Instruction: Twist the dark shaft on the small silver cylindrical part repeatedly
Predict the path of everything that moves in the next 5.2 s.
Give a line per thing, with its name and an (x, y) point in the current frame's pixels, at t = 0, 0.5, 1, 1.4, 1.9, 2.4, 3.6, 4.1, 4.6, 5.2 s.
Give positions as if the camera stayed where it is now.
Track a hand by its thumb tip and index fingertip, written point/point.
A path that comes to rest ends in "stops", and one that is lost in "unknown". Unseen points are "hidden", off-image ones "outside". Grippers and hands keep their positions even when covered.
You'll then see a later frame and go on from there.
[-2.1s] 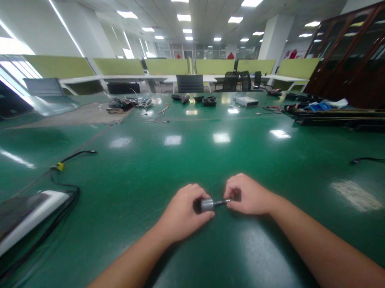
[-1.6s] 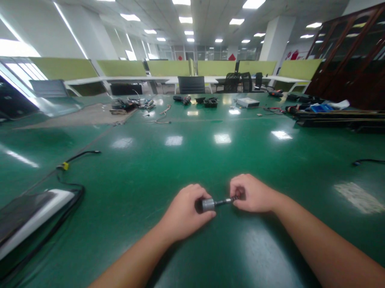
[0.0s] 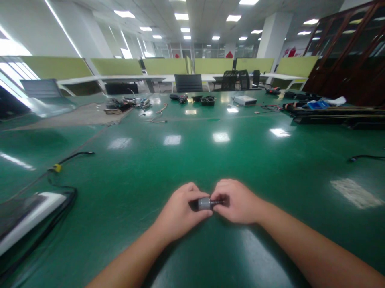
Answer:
small black coil spring: (217, 202) (219, 203) (223, 201) (233, 197) (227, 198) (218, 201) (218, 202) (224, 201) (233, 197) (226, 200)
right hand: (216, 209)/(213, 205) (220, 208)/(216, 207) (223, 206)/(223, 205) (230, 203)/(230, 202) (223, 206)/(224, 203) (218, 206)/(213, 203) (218, 208)/(217, 206) (224, 207)/(223, 206) (234, 204)/(232, 201) (223, 208)/(222, 205)

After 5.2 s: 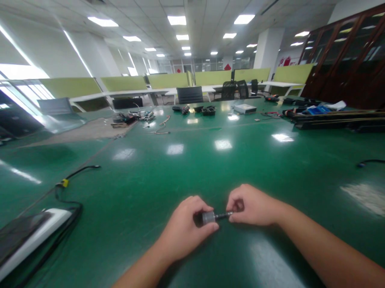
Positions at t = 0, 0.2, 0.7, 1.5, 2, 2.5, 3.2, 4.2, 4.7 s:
small black coil spring: (233, 212) (220, 216) (221, 214) (220, 215) (221, 215) (221, 215) (222, 215) (226, 215) (236, 212)
right hand: (231, 221)/(229, 217) (220, 223)/(218, 220) (222, 222)/(217, 219) (221, 223)/(217, 217) (221, 223)/(218, 218) (221, 224)/(217, 218) (221, 223)/(219, 219) (226, 222)/(227, 219) (236, 220)/(236, 216)

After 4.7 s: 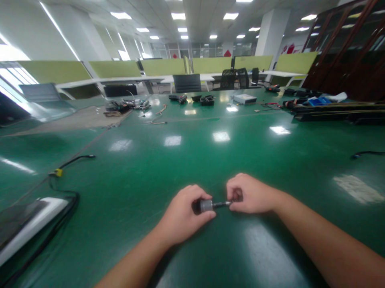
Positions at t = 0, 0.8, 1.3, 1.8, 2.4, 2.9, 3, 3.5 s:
small black coil spring: (232, 201) (219, 203) (219, 202) (220, 203) (222, 203) (230, 201) stops
right hand: (232, 208)/(232, 204) (216, 211)/(215, 207) (218, 209)/(214, 207) (220, 211)/(217, 207) (223, 210)/(221, 207) (230, 205)/(230, 203) (233, 204)/(232, 203) (229, 207)/(229, 205)

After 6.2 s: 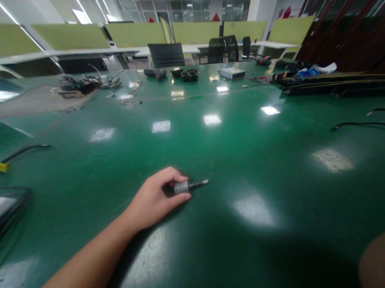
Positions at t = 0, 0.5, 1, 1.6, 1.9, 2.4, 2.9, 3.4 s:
small black coil spring: (196, 185) (197, 185) (197, 186) (196, 185) (197, 185) (199, 186) (203, 183) (214, 180)

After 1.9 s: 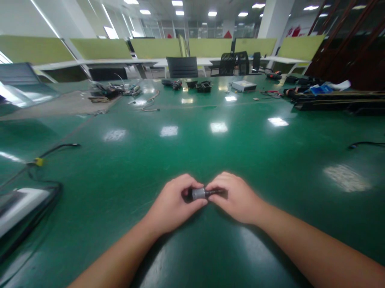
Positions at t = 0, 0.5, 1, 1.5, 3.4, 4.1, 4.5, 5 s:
small black coil spring: (212, 192) (214, 192) (218, 191) (228, 188) (214, 194) stops
right hand: (211, 196)/(207, 194) (212, 198)/(210, 193) (218, 195)/(216, 194) (229, 191)/(226, 190) (248, 257)/(232, 228) (218, 190)/(223, 187) (217, 195)/(212, 191) (214, 199)/(211, 197)

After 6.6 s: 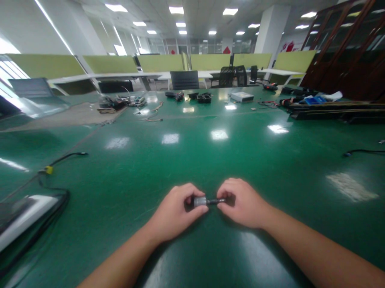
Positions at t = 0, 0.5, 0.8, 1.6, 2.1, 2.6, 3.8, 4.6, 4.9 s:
small black coil spring: (219, 201) (233, 193) (230, 195) (216, 202) (217, 203) (217, 202) (219, 203) (230, 197) (215, 202)
right hand: (221, 204)/(220, 202) (232, 197)/(230, 195) (230, 200)/(229, 198) (214, 208)/(210, 205) (213, 208)/(211, 205) (214, 208)/(212, 205) (219, 207)/(217, 206) (228, 204)/(225, 202) (211, 210)/(209, 206)

